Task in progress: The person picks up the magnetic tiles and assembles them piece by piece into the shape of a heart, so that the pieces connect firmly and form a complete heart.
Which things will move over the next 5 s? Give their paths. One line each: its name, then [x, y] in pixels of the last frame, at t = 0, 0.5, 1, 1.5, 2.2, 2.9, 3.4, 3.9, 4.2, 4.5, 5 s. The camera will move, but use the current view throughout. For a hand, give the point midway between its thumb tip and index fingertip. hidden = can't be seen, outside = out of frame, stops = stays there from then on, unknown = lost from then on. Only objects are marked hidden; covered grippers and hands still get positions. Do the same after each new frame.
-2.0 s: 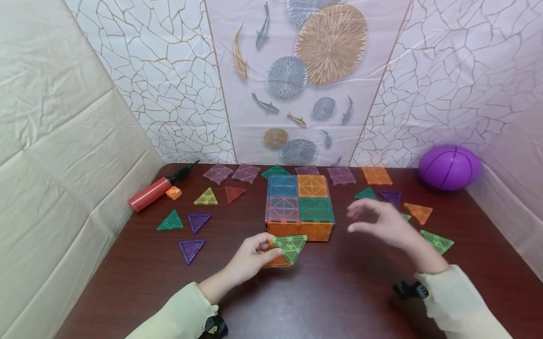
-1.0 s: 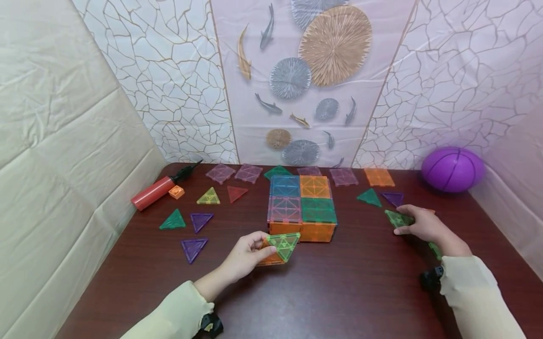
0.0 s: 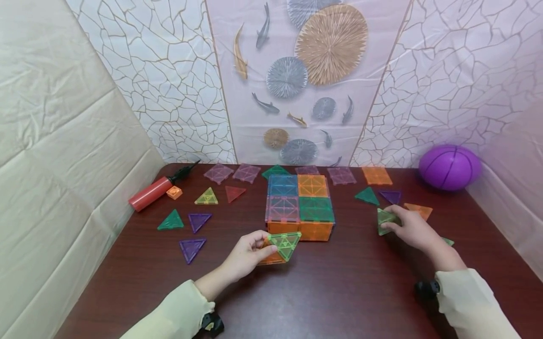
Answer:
light green triangle tile: [386, 220] [354, 231] [320, 249] [311, 254] stops
light green triangle tile: [448, 242] [448, 242] [448, 242] [448, 242] [448, 242] [448, 242] [448, 242] [448, 242] [433, 241] [434, 240] [438, 242]
left hand: [283, 245] [285, 241] [291, 244] [291, 251] [285, 252] [287, 252] [261, 241] [207, 237] [201, 242] [199, 246] [200, 248]
right hand: [385, 218] [354, 231] [320, 249] [311, 255] [303, 254] [304, 251] [340, 240] [414, 229] [434, 236] [439, 241] [438, 243]

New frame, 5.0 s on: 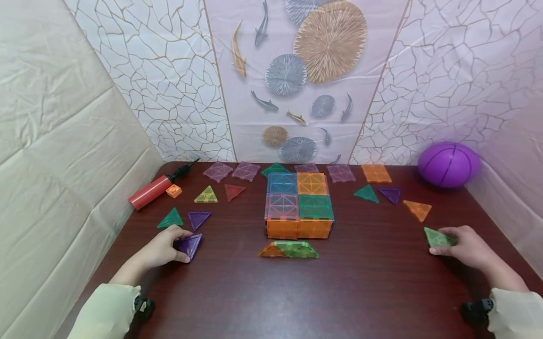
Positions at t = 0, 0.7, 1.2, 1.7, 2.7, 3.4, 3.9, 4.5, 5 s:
purple triangle tile: [191, 246] [198, 246] [234, 239] [268, 247] [280, 254] [288, 257] [303, 249] [309, 248] [310, 247]
light green triangle tile: [437, 239] [413, 233] [368, 221] [325, 230] [298, 252] [306, 266] [320, 258] [326, 257] [327, 257]
left hand: [200, 246] [205, 242] [240, 238] [273, 247] [286, 253] [278, 244] [203, 203] [183, 211] [182, 217]
right hand: [437, 240] [416, 228] [373, 215] [330, 222] [301, 246] [304, 253] [320, 245] [325, 245] [326, 245]

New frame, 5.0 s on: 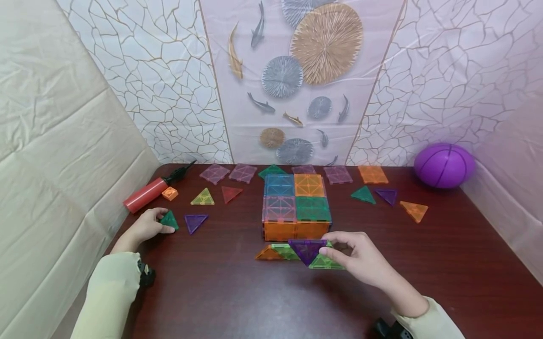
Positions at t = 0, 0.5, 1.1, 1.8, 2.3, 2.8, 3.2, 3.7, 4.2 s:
purple triangle tile: [307, 250] [308, 249] [294, 249] [285, 259] [286, 277] stops
light green triangle tile: [325, 260] [325, 260] [311, 260] [303, 268] [304, 282] stops
dark green triangle tile: [170, 221] [160, 226] [240, 255] [266, 266] [267, 281] stops
left hand: [178, 219] [167, 222] [245, 253] [272, 267] [277, 279] stops
right hand: [323, 247] [325, 247] [311, 247] [303, 254] [303, 278] [304, 280] [313, 254] [345, 170] [344, 168]

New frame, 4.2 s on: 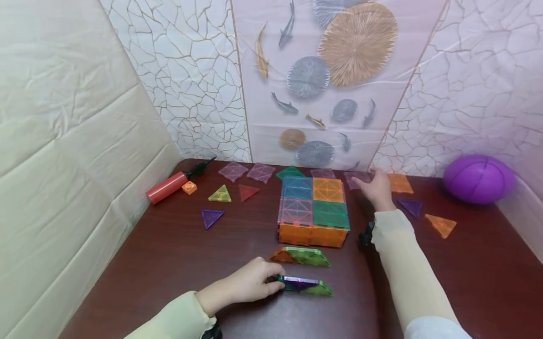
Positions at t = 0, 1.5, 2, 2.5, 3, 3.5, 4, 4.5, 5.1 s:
purple triangle tile: [300, 283] [301, 284] [304, 289] stops
light green triangle tile: [319, 289] [321, 289] [324, 296] [324, 299] [324, 303] [322, 301] [321, 296] stops
pink square tile: [356, 180] [379, 199] [363, 268] [342, 280] [337, 282] [336, 281] [336, 276] [332, 275] [331, 274]
left hand: [290, 284] [294, 284] [296, 288] [297, 290] [297, 291] [297, 293] [293, 252] [301, 251] [303, 254]
right hand: [366, 174] [388, 201] [362, 263] [345, 280] [341, 281] [338, 280] [336, 276] [333, 275] [332, 274]

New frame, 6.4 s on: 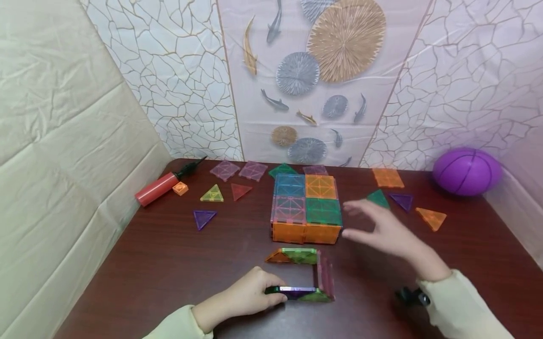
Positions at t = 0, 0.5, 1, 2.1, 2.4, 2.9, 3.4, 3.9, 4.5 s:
orange square tile: [388, 178] [388, 178] [384, 177] [378, 161] [352, 180] [307, 244] [298, 267] stops
right hand: [348, 218] [388, 165] [393, 174] [387, 165] [362, 188] [320, 247] [310, 268] [312, 266] [315, 268]

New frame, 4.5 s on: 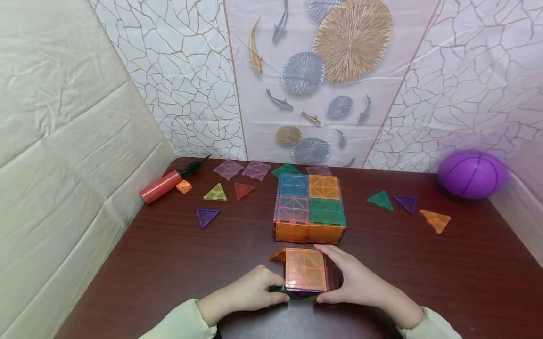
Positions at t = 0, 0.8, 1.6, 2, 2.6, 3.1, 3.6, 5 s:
pink square tile: [228, 169] [228, 169] [228, 169] [233, 170] [231, 168] [249, 195] [262, 246] [278, 270]
left hand: [293, 299] [257, 186] [234, 168] [234, 170] [233, 169] [248, 198] [267, 245] [290, 269]

